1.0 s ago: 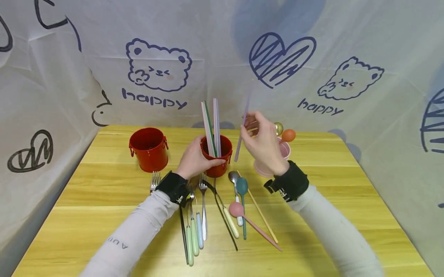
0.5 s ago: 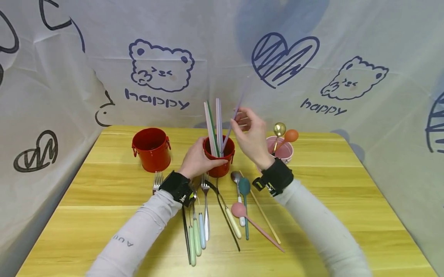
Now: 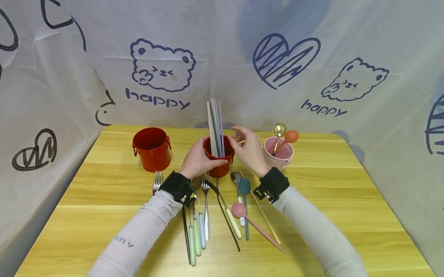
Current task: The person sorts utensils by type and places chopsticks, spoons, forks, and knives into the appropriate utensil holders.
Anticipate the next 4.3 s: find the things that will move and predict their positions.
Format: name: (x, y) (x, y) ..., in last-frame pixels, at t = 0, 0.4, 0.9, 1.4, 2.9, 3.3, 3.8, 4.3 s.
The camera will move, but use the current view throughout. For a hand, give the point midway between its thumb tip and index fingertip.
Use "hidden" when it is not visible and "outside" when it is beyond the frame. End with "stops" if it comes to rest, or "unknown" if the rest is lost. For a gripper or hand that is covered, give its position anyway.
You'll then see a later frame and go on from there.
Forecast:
yellow straw: (261, 209) (261, 209) (261, 209) (261, 209) (269, 207) (270, 206) (267, 195) (254, 172)
right hand: (228, 133) (236, 146) (245, 166) (251, 184) (262, 198) (263, 200) (260, 188) (249, 166)

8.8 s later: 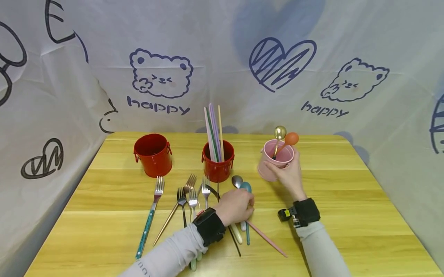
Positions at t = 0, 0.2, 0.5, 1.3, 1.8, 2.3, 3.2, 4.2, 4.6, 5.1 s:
teal spoon: (247, 209) (247, 210) (248, 209) (250, 195) (249, 178) (257, 144) (271, 138) (265, 152) stops
left hand: (249, 204) (248, 206) (247, 205) (250, 189) (249, 170) (256, 144) (269, 138) (261, 165) (258, 193) (252, 225)

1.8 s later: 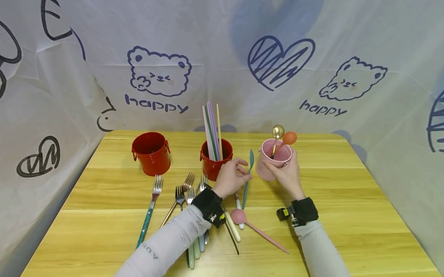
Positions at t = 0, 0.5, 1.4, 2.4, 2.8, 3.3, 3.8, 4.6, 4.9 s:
teal spoon: (248, 177) (255, 143) (270, 137) (263, 150) stops
pink spoon: (257, 229) (257, 229) (257, 229) (257, 229) (257, 229) (257, 229) (257, 228) (252, 207) (251, 203)
left hand: (247, 169) (255, 143) (268, 137) (259, 164) (256, 192) (250, 224) (246, 222) (248, 198) (244, 195)

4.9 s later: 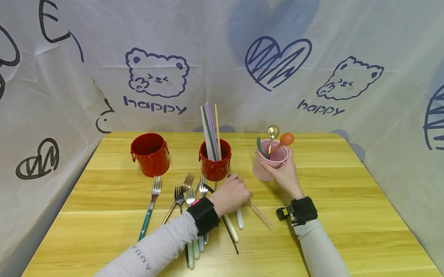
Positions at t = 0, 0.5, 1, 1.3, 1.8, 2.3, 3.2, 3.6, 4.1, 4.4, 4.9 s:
pink spoon: (250, 202) (245, 192) (252, 171) (254, 145) (267, 132) (283, 154) stops
steel spoon with white handle: (238, 208) (238, 208) (238, 208) (238, 208) (238, 208) (238, 208) (238, 208) (237, 202) (237, 202) (236, 202) (239, 197)
left hand: (243, 195) (245, 190) (252, 165) (257, 146) (269, 136) (260, 153) (236, 180) (239, 190) (238, 192) (237, 191) (241, 187)

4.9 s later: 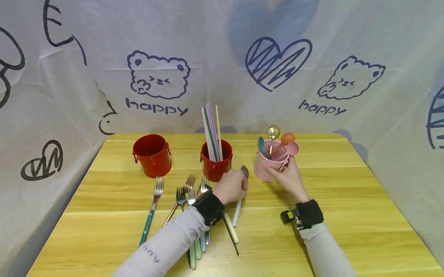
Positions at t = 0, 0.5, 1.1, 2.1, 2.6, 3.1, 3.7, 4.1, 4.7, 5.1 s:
steel spoon with white handle: (240, 197) (248, 179) (260, 152) (277, 139) (284, 152) stops
left hand: (243, 188) (251, 170) (262, 146) (278, 136) (269, 142) (254, 164) (209, 174) (169, 172) (139, 149) (152, 142)
right hand: (268, 157) (269, 157) (269, 157) (269, 157) (271, 157) (272, 160) (264, 182) (238, 188) (220, 202) (220, 207)

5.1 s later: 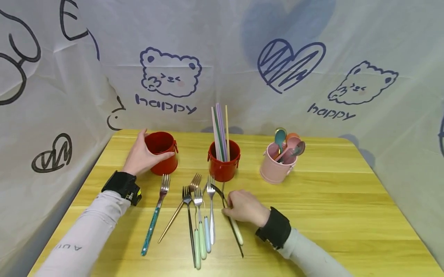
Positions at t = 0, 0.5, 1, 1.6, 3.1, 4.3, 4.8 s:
steel fork with cream handle: (231, 213) (231, 213) (233, 213) (226, 201) (163, 131) (165, 144) (165, 144)
red metal bucket: (160, 153) (165, 159) stops
left hand: (160, 140) (165, 147) (167, 150) stops
right hand: (225, 207) (227, 206) (226, 205) (218, 195) (160, 128) (188, 164) (209, 186)

